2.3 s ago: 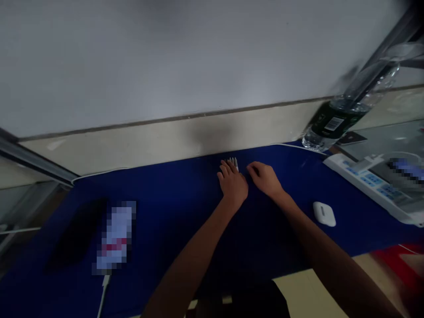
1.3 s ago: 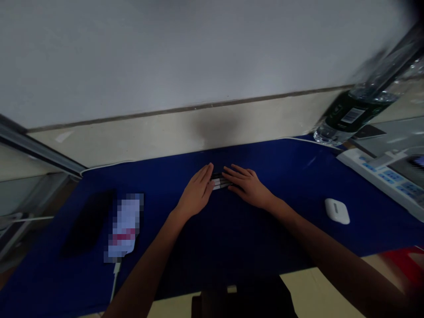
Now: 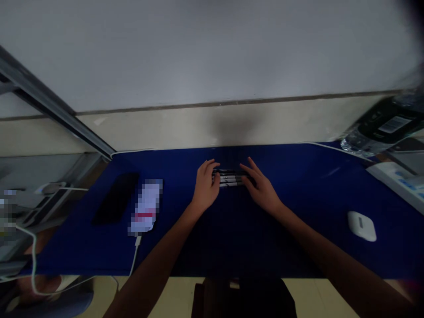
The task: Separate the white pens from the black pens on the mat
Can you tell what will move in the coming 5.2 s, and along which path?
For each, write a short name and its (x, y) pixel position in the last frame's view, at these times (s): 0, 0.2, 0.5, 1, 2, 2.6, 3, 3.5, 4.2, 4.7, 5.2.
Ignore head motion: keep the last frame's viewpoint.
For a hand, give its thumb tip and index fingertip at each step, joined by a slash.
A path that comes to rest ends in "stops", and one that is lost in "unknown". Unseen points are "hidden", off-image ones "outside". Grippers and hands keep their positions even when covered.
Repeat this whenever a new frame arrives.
left hand: (218, 172)/(221, 165) (226, 182)/(229, 181) (233, 189)/(231, 185) (230, 182)/(229, 177) (231, 185)/(228, 181) (234, 184)/(230, 183) (232, 182)/(228, 184) (231, 183)/(228, 184) (237, 188)/(231, 185) stops
right hand: (243, 178)/(239, 165) (239, 186)/(236, 184) (239, 190)/(238, 189) (244, 182)/(240, 179) (247, 185)/(240, 179) (245, 188)/(240, 190) (244, 185)/(241, 182) (243, 188)/(243, 177) (246, 184)/(240, 174) (245, 185)/(240, 179) (243, 186)/(240, 180)

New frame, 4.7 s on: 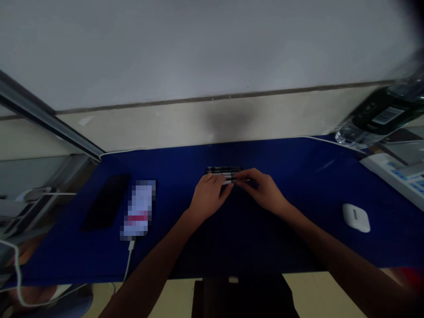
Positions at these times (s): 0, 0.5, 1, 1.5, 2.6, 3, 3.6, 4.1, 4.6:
gray pen grip section: hidden hidden (244, 179) (256, 167) (264, 163) stops
left hand: (232, 185)/(226, 183) (231, 185)/(226, 184) (230, 185)/(224, 188) (226, 181)/(218, 191) (225, 180)/(219, 189) (227, 180)/(220, 188) (228, 184)/(223, 188) (226, 180)/(222, 181) (222, 181)/(217, 188)
right hand: (240, 183)/(235, 177) (239, 184)/(236, 177) (241, 182)/(238, 179) (254, 166)/(250, 166) (257, 165)/(266, 172) (265, 158)/(269, 169) (242, 174)/(241, 190) (247, 174)/(246, 174) (246, 175)/(246, 178)

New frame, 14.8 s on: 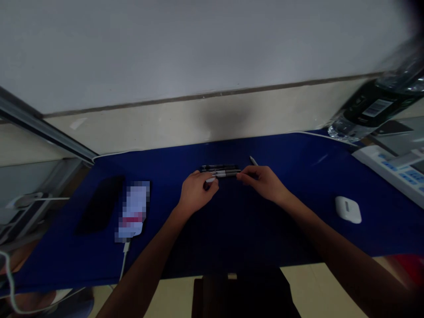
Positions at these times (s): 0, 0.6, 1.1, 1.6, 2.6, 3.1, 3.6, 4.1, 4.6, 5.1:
white pen: (214, 179) (216, 182) (213, 177) (214, 177) (221, 180) (222, 181) stops
gray pen grip section: (253, 162) (253, 162) (254, 157) (247, 168) (239, 178) hidden hidden hidden hidden hidden
left hand: (216, 180)/(212, 186) (221, 182)/(214, 189) (214, 177)/(208, 186) (215, 177)/(209, 185) (225, 184)/(221, 186) stops
right hand: (238, 175)/(239, 182) (242, 170)/(238, 162) (257, 160)/(259, 161) (243, 169)/(245, 168) (235, 181)/(235, 179) (233, 182)/(236, 185) (234, 178)/(236, 186) (233, 184)/(234, 182) (233, 184)/(237, 184) (234, 182)/(238, 186)

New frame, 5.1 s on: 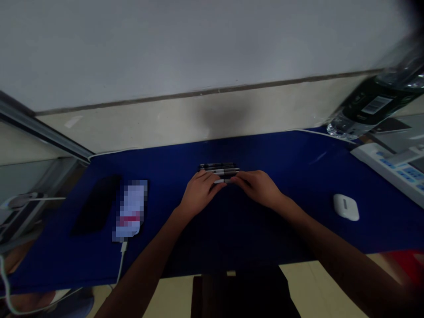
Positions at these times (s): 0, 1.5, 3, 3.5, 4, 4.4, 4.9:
white pen: (222, 181) (223, 181) (225, 182) (229, 174) (230, 188) (242, 164) (266, 163)
left hand: (225, 184)/(220, 182) (226, 185)/(222, 183) (227, 185)/(224, 182) (221, 180)/(219, 175) (233, 194)/(228, 191) (227, 186)/(227, 175) (227, 188)/(228, 188)
right hand: (232, 181)/(237, 184) (232, 183)/(234, 183) (234, 177)/(239, 188) (248, 160)/(251, 178) (231, 193)/(232, 198) (245, 166)/(238, 168) (287, 139)/(276, 167)

